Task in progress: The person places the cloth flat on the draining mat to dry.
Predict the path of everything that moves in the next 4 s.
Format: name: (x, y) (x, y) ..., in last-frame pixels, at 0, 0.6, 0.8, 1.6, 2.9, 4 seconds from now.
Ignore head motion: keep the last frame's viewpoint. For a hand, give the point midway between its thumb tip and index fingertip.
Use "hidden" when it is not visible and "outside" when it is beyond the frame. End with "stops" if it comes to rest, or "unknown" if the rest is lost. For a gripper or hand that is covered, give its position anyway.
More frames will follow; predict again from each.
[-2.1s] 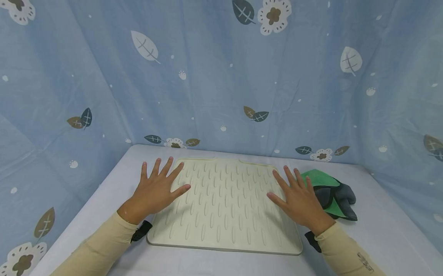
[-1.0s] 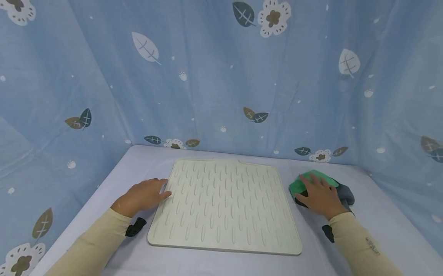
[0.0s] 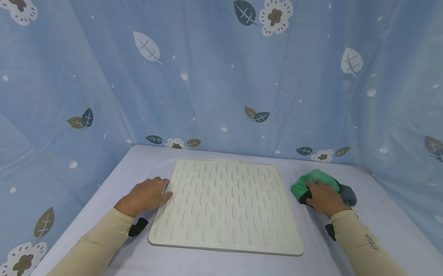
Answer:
green and dark gray cloth: (323, 186) (321, 189) (320, 187) (301, 180) (261, 167) (238, 183)
right hand: (308, 193) (314, 181) (315, 177) (299, 165) (259, 153) (226, 174)

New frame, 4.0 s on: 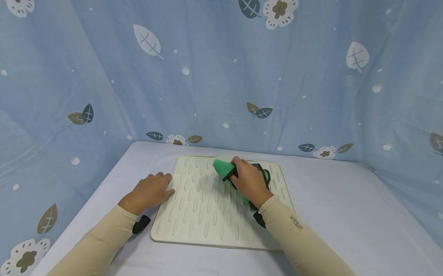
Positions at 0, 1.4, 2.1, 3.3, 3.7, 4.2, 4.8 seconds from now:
green and dark gray cloth: (242, 181) (237, 183) (238, 183) (236, 184) (235, 186) (231, 192) (231, 194)
left hand: (169, 186) (198, 184) (211, 194) (202, 194) (197, 191) (195, 188) (202, 194)
right hand: (228, 171) (247, 202) (248, 213) (251, 211) (254, 210) stops

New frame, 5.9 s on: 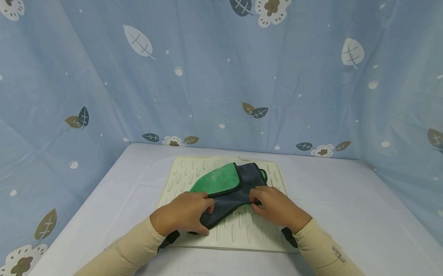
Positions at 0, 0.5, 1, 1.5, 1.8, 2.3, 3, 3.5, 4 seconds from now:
green and dark gray cloth: (228, 193) (228, 193) (229, 192) (228, 192) (228, 193) (229, 195) (229, 200) (228, 204) (229, 206)
left hand: (207, 227) (201, 224) (198, 224) (197, 228) (196, 228) (192, 230) (186, 231) (183, 231) (183, 236)
right hand: (250, 208) (251, 208) (252, 213) (252, 212) (253, 212) (253, 221) (252, 232) (251, 240) (251, 245)

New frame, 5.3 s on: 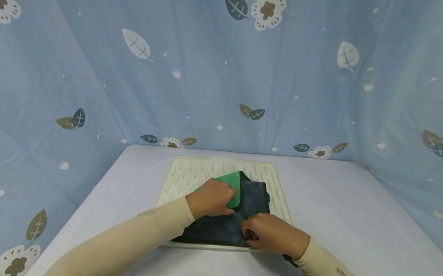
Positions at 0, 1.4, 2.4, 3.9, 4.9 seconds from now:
green and dark gray cloth: (228, 210) (222, 210) (217, 200) (221, 202) (221, 201)
left hand: (231, 210) (219, 180) (194, 155) (217, 210) (218, 229)
right hand: (247, 245) (245, 246) (244, 241) (244, 242) (251, 197)

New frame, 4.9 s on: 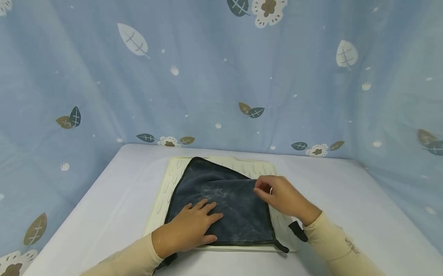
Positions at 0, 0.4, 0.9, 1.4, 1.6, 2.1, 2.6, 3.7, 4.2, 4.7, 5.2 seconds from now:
right hand: (252, 198) (263, 184) (263, 188) (262, 187) (263, 185) (265, 172) (262, 163) (260, 168) (261, 170) (260, 169) (262, 165)

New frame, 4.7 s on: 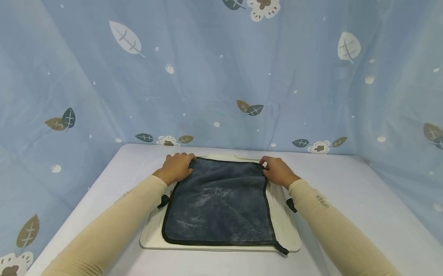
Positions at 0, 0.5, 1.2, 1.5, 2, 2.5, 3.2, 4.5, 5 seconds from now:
left hand: (192, 165) (191, 161) (185, 159) (185, 161) (184, 165) (202, 195) (205, 244) (206, 248) (206, 239)
right hand: (260, 168) (262, 164) (255, 159) (253, 162) (254, 178) (244, 209) (239, 240) (244, 238) (242, 243)

